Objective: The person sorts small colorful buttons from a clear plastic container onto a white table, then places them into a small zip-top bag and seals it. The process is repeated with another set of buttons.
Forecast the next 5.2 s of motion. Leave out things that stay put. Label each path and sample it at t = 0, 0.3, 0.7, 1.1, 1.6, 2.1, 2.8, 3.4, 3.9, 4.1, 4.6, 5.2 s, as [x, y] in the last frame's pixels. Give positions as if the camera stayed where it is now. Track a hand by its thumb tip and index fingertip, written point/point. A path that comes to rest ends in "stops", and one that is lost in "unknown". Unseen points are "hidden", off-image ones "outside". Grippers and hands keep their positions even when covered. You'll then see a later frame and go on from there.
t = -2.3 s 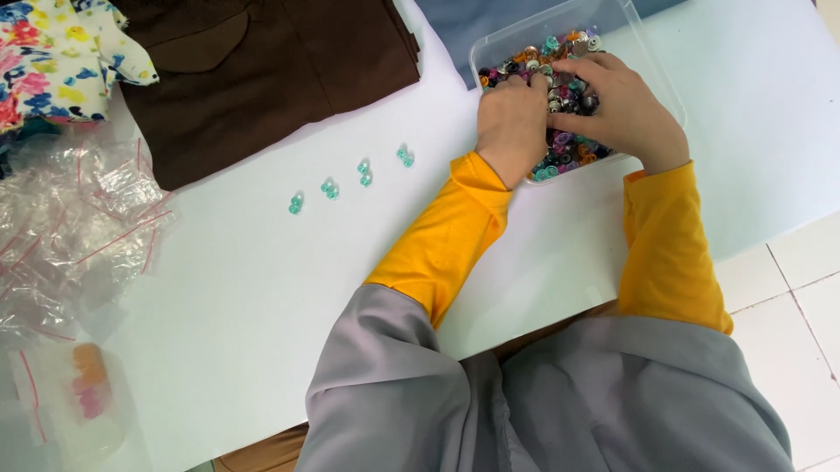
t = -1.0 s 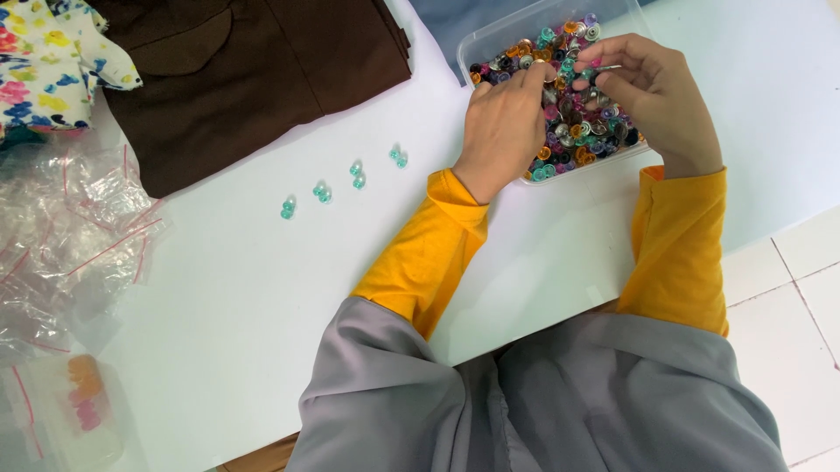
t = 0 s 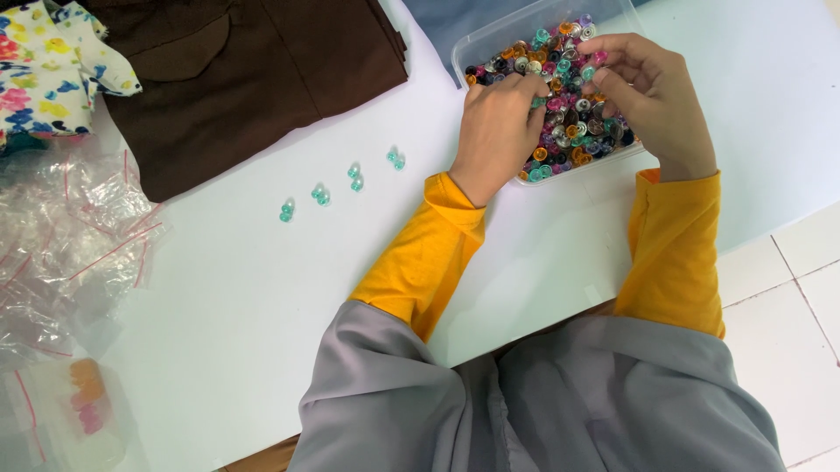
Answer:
small clear zip-top bag: hidden hidden hidden [98, 236] [98, 236] [98, 236] [98, 236] [98, 236] [101, 217] [108, 226] [192, 231] [245, 208]
teal button: [537, 102] [545, 83] [487, 84] [316, 166] [267, 228] [266, 221] stops
teal button: [587, 73] [573, 84] [594, 49] [444, 97] [263, 207] [261, 214] [268, 212] stops
left hand: [534, 108]/[543, 97] [547, 92]/[549, 81] [489, 103]/[485, 77] [309, 181]/[303, 169] [257, 239]/[250, 237] [253, 241]/[246, 236] [155, 284]/[142, 278] [158, 279]/[154, 267] [160, 278]/[148, 264] [160, 272]/[118, 271] [252, 273]/[247, 258] [283, 245]/[290, 229]
right hand: [598, 73]/[580, 49] [586, 81]/[579, 34] [601, 53]/[585, 42] [438, 110]/[426, 92] [265, 213]/[252, 215] [258, 219]/[242, 216] [172, 295]/[144, 275] [177, 267]/[146, 252] [172, 266]/[130, 250] [180, 263]/[138, 261] [256, 261]/[260, 261] [307, 206]/[301, 205]

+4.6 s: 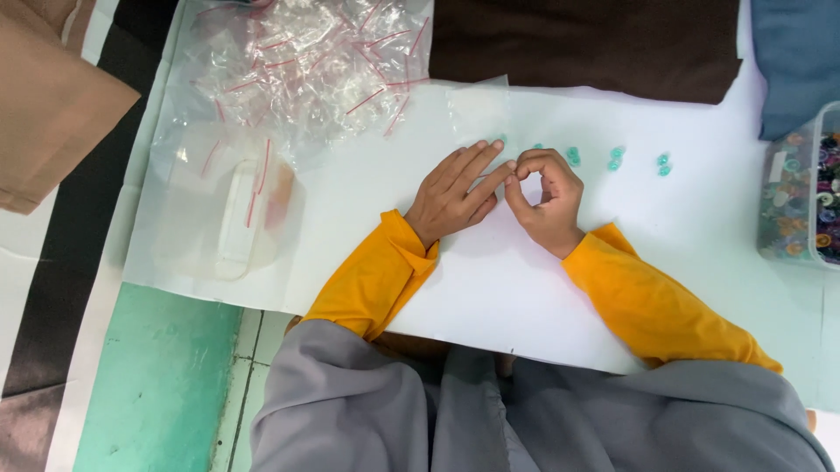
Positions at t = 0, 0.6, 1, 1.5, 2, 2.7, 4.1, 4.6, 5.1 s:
small clear zip-top bag: [479, 115] [535, 123] [548, 172] [548, 179] [541, 174] [541, 162] [534, 178] stops
left hand: [495, 180]/[517, 165] [542, 173]/[571, 163] [548, 186]/[573, 147] [557, 200]/[561, 147] [559, 193]/[565, 139] [554, 179]/[551, 130] [543, 184]/[557, 138] [544, 180]/[555, 138] [545, 188]/[557, 148]
right hand: [510, 173]/[519, 175] [586, 153]/[587, 150] [574, 156]/[572, 147] [577, 155]/[590, 144] [561, 164]/[564, 150] [566, 168]/[557, 163] [549, 169]/[543, 170] [567, 161]/[565, 158] [544, 174]/[542, 157]

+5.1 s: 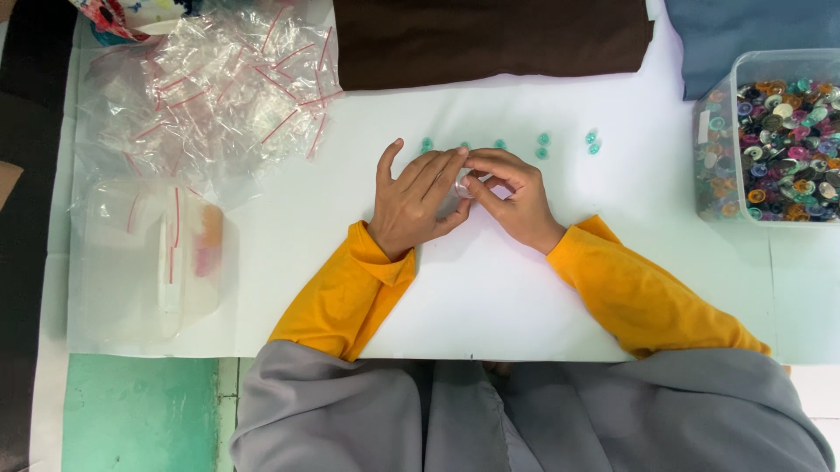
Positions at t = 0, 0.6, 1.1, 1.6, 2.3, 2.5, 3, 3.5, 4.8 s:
small clear zip-top bag: [458, 186] [431, 164] [365, 122] [397, 172] [409, 192] [408, 183] [377, 150] [455, 179] [455, 156]
teal button: [425, 148] hidden hidden [446, 147] [405, 207] [402, 211] [392, 176] hidden hidden
teal button: [427, 142] hidden hidden [447, 142] [412, 200] [406, 203] [392, 164] hidden hidden
pair of teal buttons: [465, 147] [465, 147] [465, 147] [465, 147] [465, 147] [465, 147] [490, 146] [518, 144] hidden
left hand: [469, 192]/[467, 152] [451, 174]/[435, 130] [351, 118]/[367, 91] [388, 137]/[432, 146] [413, 171]/[446, 188] [399, 150]/[444, 161] [337, 112]/[394, 101] [452, 143]/[498, 169] [453, 130]/[489, 126]
right hand: [465, 177]/[458, 162] [471, 173]/[461, 155] [428, 163]/[414, 154] [453, 155]/[441, 153] [450, 173]/[439, 164] [461, 155]/[447, 143] [454, 168]/[440, 162] [519, 154]/[524, 138] [514, 149]/[512, 141]

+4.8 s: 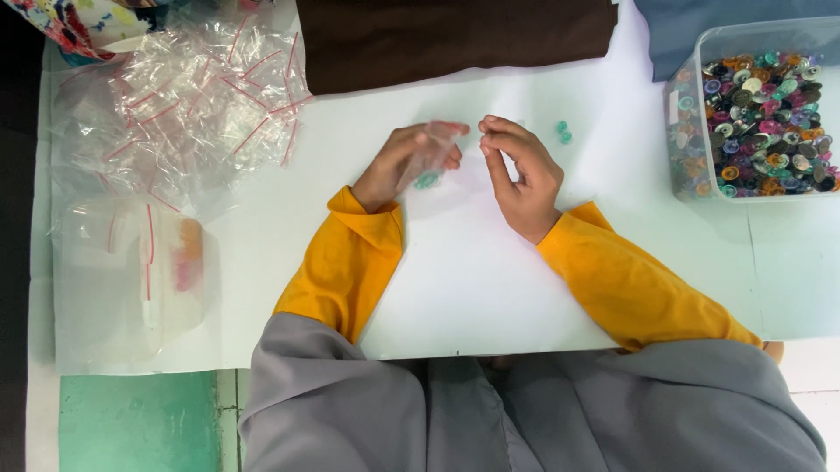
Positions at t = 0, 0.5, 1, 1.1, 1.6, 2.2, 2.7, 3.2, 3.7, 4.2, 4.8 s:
small clear zip-top bag: [430, 156] [439, 175] [400, 127] [401, 128] [460, 190] [454, 180] [422, 138] [479, 203] [470, 175] [493, 163] [505, 147]
pair of teal buttons: [563, 131] [563, 131] [563, 131] [563, 131] hidden hidden [548, 131] [534, 174] hidden hidden hidden
left hand: [425, 130]/[463, 123] [441, 159]/[475, 169] [370, 93]/[425, 86] [371, 93]/[427, 88] [461, 161]/[503, 183] [442, 148]/[493, 163] [393, 102]/[447, 96] [482, 190]/[516, 194] [437, 139]/[495, 142] [457, 149]/[500, 128] [494, 161]/[500, 154]
right hand: [486, 145]/[484, 138] [480, 170]/[469, 146] [500, 160]/[482, 129] [508, 162]/[481, 143] [522, 153]/[534, 129] [521, 162]/[524, 128] [545, 134]/[552, 121] [524, 179]/[541, 162] [525, 170]/[527, 137] [509, 172]/[506, 173] [514, 168]/[514, 161]

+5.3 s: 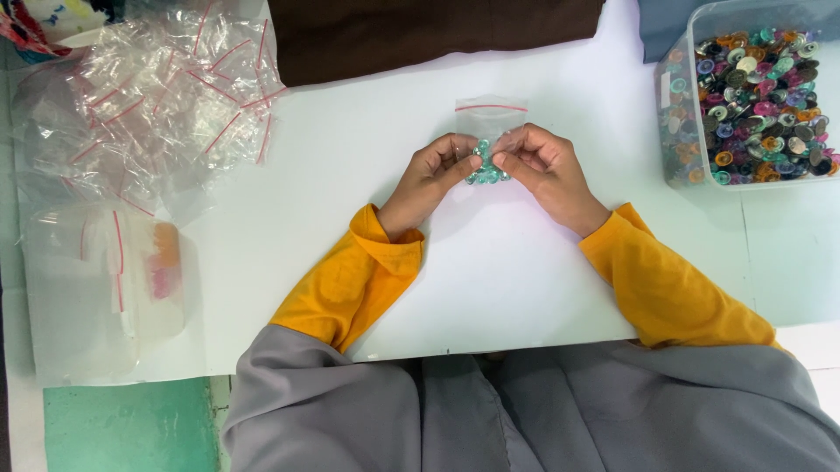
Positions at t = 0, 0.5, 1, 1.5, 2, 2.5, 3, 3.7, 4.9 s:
small clear zip-top bag: [490, 139] [480, 137] [487, 131] [475, 135] [477, 141] [488, 143] [502, 125] [504, 120] [510, 136]
left hand: [482, 156]/[486, 150] [475, 152]/[474, 154] [490, 179]/[486, 150] [484, 180]/[482, 155] [484, 181]/[483, 163] [490, 185]/[487, 161] [491, 174]/[488, 167] [487, 162]/[494, 155] [479, 160]/[492, 156]
right hand: [497, 156]/[495, 155] [495, 157]/[496, 151] [500, 155]/[500, 144] [497, 162]/[495, 147] [492, 167]/[489, 152] [493, 163]/[498, 147] [504, 147]/[508, 135] [507, 151]/[511, 135] [507, 156]/[503, 147]

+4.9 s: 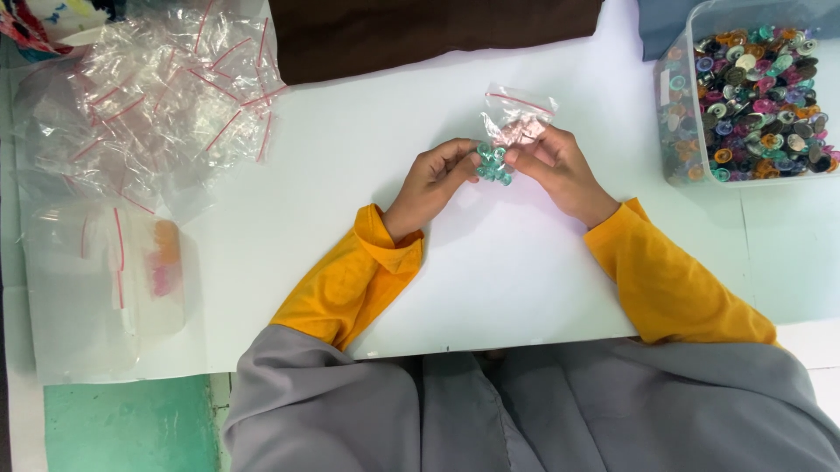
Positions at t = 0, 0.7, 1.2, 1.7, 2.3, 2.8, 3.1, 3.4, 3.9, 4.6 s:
left hand: [478, 158]/[491, 154] [477, 160]/[480, 160] [480, 157]/[483, 154] [488, 173]/[490, 159] [491, 175]/[487, 165] [487, 163]/[490, 145] [479, 163]/[482, 150] [487, 166]/[488, 153] [490, 171]/[492, 148] [491, 180]/[491, 151]

